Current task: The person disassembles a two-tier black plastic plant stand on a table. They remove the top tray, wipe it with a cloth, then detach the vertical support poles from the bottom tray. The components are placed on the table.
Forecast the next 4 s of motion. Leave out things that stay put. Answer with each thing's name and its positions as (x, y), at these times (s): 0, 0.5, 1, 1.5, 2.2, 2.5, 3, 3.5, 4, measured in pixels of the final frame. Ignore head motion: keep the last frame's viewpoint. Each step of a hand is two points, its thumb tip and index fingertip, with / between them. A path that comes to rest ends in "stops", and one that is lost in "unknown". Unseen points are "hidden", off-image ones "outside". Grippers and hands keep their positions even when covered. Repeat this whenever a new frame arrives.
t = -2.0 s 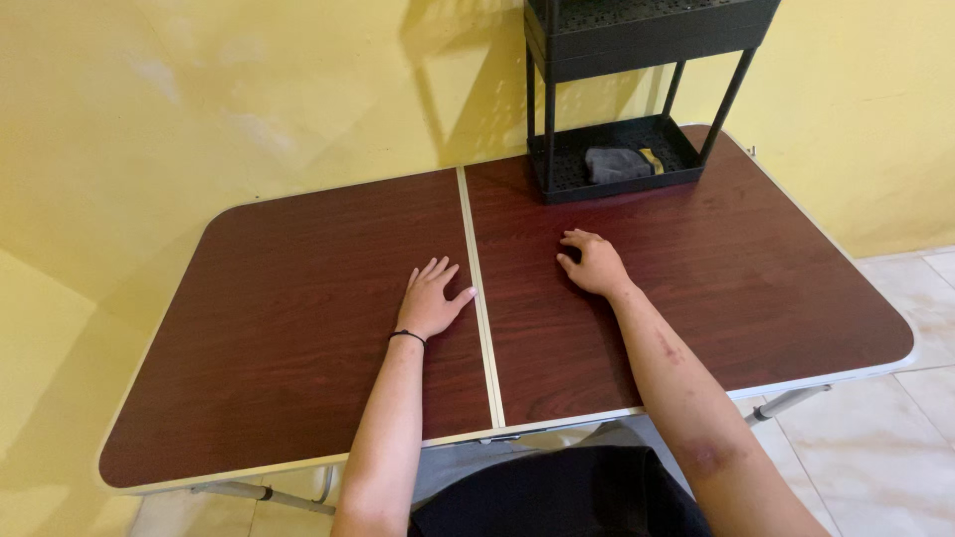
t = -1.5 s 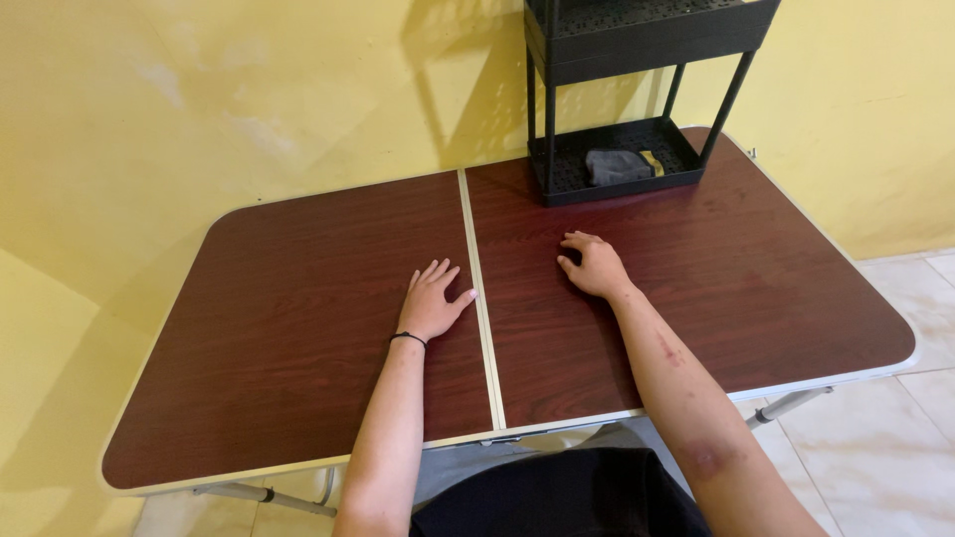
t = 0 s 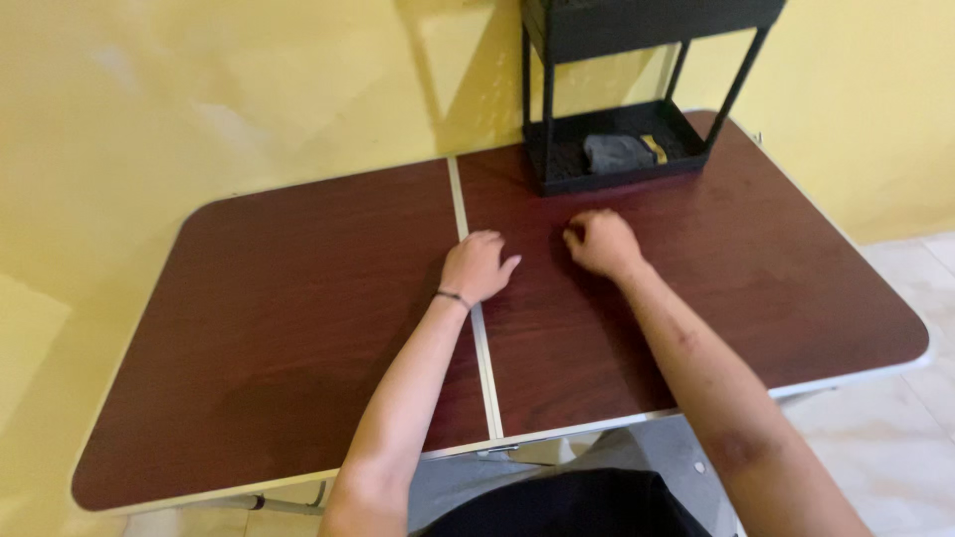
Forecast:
gray and yellow cloth: (622, 151) (622, 151) (604, 152) (684, 149) (777, 194) (777, 194) (756, 255) stops
black two-tier plastic stand section: (651, 9) (651, 9) (651, 9) (651, 9) (651, 9) (651, 9) (651, 9) outside outside
left hand: (523, 257)/(502, 244) (602, 179)/(588, 177) (586, 173)/(584, 163) (664, 176)/(663, 164) (732, 231)/(722, 199) (737, 242)/(733, 204) (619, 141)/(603, 156) outside outside
right hand: (567, 234)/(574, 225) (651, 160)/(662, 148) (630, 165)/(634, 159) (714, 160)/(707, 144) (768, 226)/(825, 204) (762, 232)/(788, 207) (757, 219)/(776, 214) outside outside

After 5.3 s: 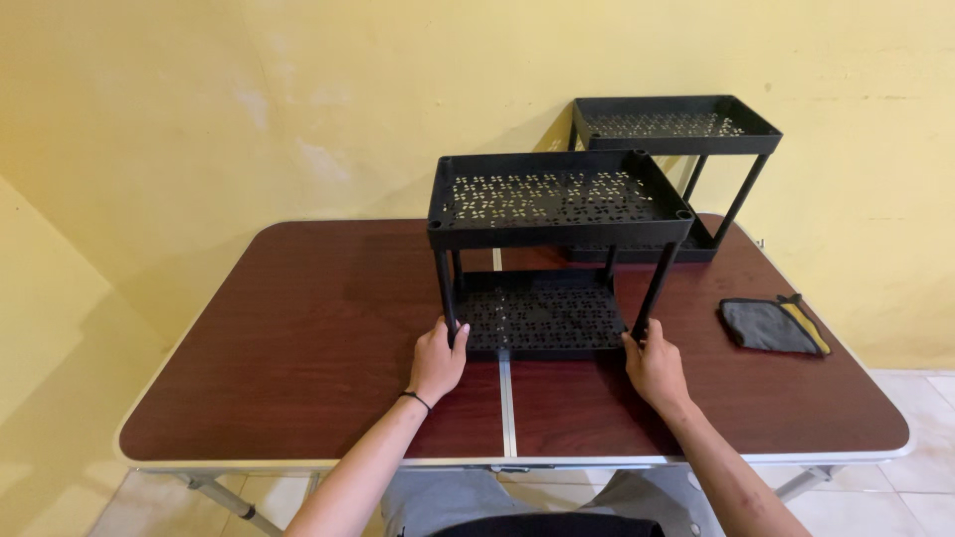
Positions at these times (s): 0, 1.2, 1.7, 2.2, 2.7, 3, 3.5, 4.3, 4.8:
gray and yellow cloth: (773, 325) (773, 325) (773, 325) (773, 325) (766, 318) (741, 316) (684, 199) (563, 204) (645, 196)
left hand: (465, 325)/(458, 328) (442, 221)/(422, 192) (442, 220)/(423, 191) (443, 219)/(416, 189) (488, 203)/(459, 187) (491, 200)/(464, 210) (471, 192)/(468, 199) (468, 203)/(463, 219) (473, 201)/(467, 216)
right hand: (626, 335)/(641, 330) (675, 231)/(651, 255) (669, 231)/(648, 255) (685, 267)/(695, 267) (733, 330)/(753, 322) (724, 315)/(736, 313) (624, 230)/(634, 204) (530, 231)/(525, 200) (607, 201)/(612, 193)

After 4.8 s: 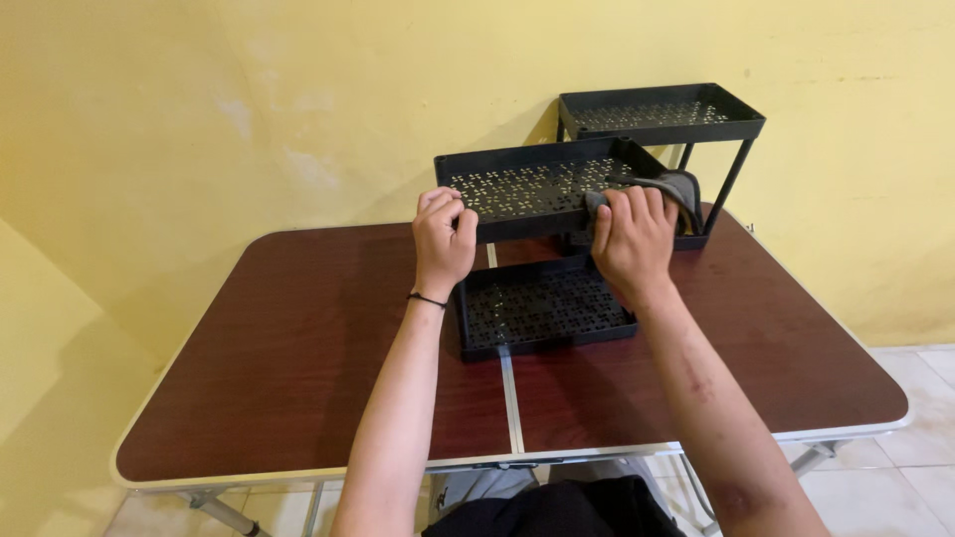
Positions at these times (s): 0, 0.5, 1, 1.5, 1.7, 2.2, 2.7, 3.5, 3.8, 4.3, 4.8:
gray and yellow cloth: (657, 194) (603, 195) (635, 199) (593, 206) (630, 200) (521, 229) (497, 239) (510, 238) (551, 233) (549, 225) (528, 220)
left hand: (468, 208)/(463, 223) (461, 211)/(458, 223) (465, 210)/(460, 223) (467, 211)/(462, 221) (466, 209)/(462, 221) (463, 203)/(464, 214) (449, 197)/(460, 201) (457, 202)/(464, 210) (463, 201)/(461, 209) (458, 203)/(458, 214) (456, 207)/(455, 220)
right hand: (604, 200)/(609, 192) (541, 220)/(546, 206) (589, 214)/(588, 189) (563, 228)/(543, 207) (600, 221)/(593, 192) (501, 250)/(484, 222) (487, 259)/(466, 233) (510, 253)/(494, 224) (523, 249)/(524, 220) (544, 243)/(531, 212) (531, 231)/(538, 202)

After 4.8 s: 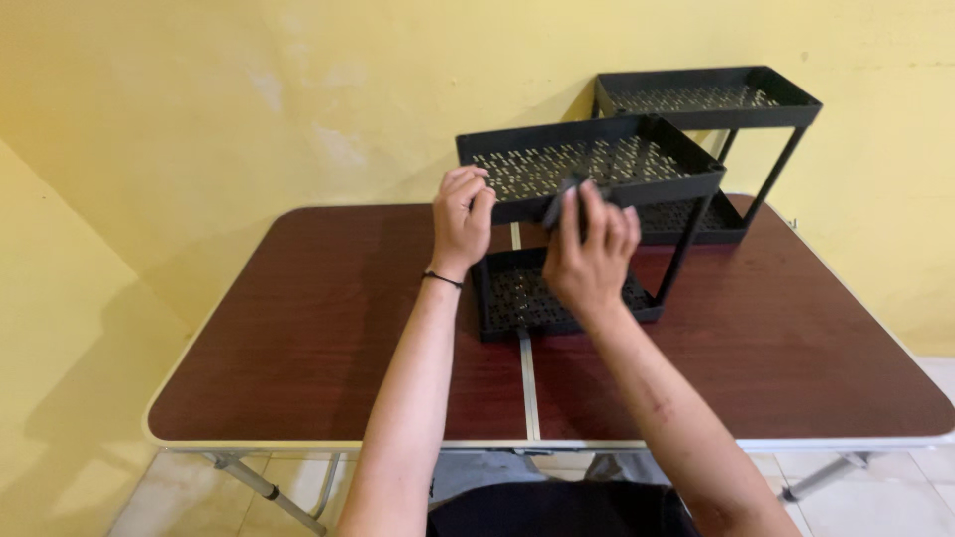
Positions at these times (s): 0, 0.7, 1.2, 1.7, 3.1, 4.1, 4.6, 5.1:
gray and yellow cloth: (570, 201) (688, 207) (678, 200) (656, 198) (799, 321) (793, 309) stops
left hand: (489, 187)/(486, 201) (481, 186)/(480, 199) (467, 185)/(475, 165) (464, 203)/(447, 161) (451, 200)/(439, 166) (475, 204)/(441, 173) stops
right hand: (563, 216)/(574, 185) (706, 186)/(709, 167) (695, 178)/(711, 167) (667, 180)/(703, 169) (732, 268)/(754, 253) (697, 209)/(683, 243) (710, 211)/(679, 241) (698, 210)/(683, 242)

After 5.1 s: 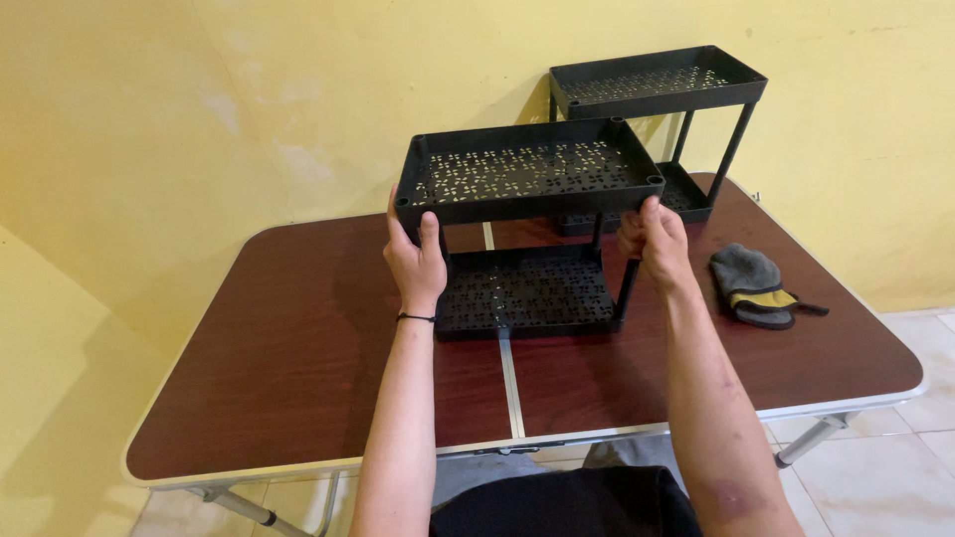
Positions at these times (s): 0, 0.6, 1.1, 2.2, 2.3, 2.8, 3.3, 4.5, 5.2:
black two-tier plastic stand section: (528, 228) (530, 228) (529, 229) (519, 239) (518, 246) (478, 260) (491, 241) (490, 239) (475, 234)
left hand: (431, 210)/(396, 182) (463, 223)/(400, 182) (462, 219)/(397, 182) (438, 272)/(403, 225) (410, 245)/(349, 204) (418, 276)/(382, 226) (491, 271)/(437, 239) (483, 255)/(445, 230) (467, 246)/(435, 218)
right hand: (653, 198)/(644, 231) (622, 207)/(623, 210) (616, 205)/(624, 213) (528, 278)/(537, 240) (501, 296)/(508, 262) (531, 279)/(525, 288) (549, 242)/(542, 242) (547, 240)/(548, 261) (559, 222)/(549, 237)

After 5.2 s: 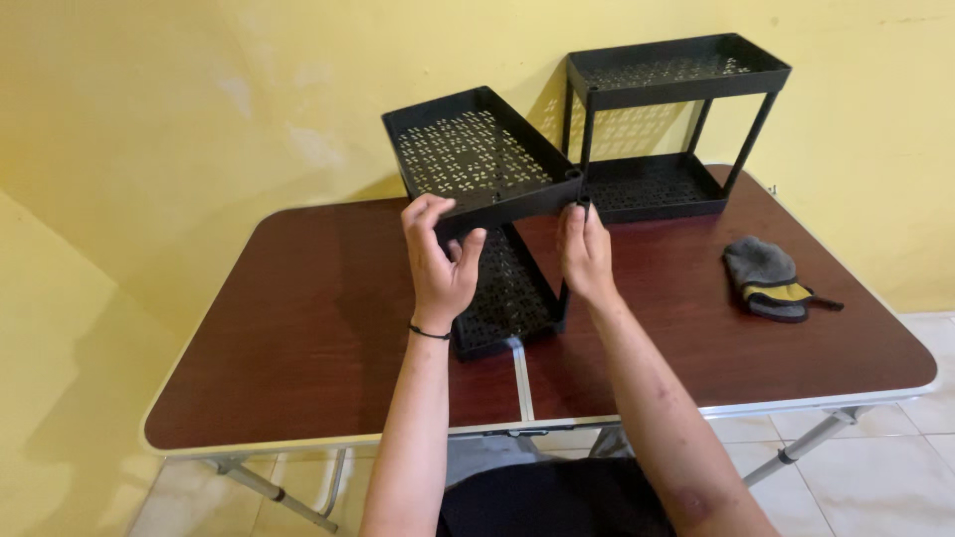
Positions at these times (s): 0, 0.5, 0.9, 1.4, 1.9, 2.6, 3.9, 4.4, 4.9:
black two-tier plastic stand section: (489, 221) (474, 221) (466, 222) (479, 234) (481, 234) (481, 228) (483, 229) (478, 223) (485, 222)
left hand: (482, 231)/(451, 203) (439, 202)/(400, 161) (458, 214)/(410, 185) (513, 232)/(453, 220) (514, 230)/(451, 223) (516, 231)/(457, 217) (523, 226)/(455, 223) (514, 219)/(444, 228) (464, 222)/(396, 183)
right hand: (575, 210)/(564, 226) (533, 260)/(541, 240) (536, 241)/(543, 217) (575, 213)/(575, 209) (572, 211)/(578, 220) (591, 217)/(580, 226) (585, 213)/(580, 232) (575, 202)/(573, 218) (588, 197)/(583, 211)

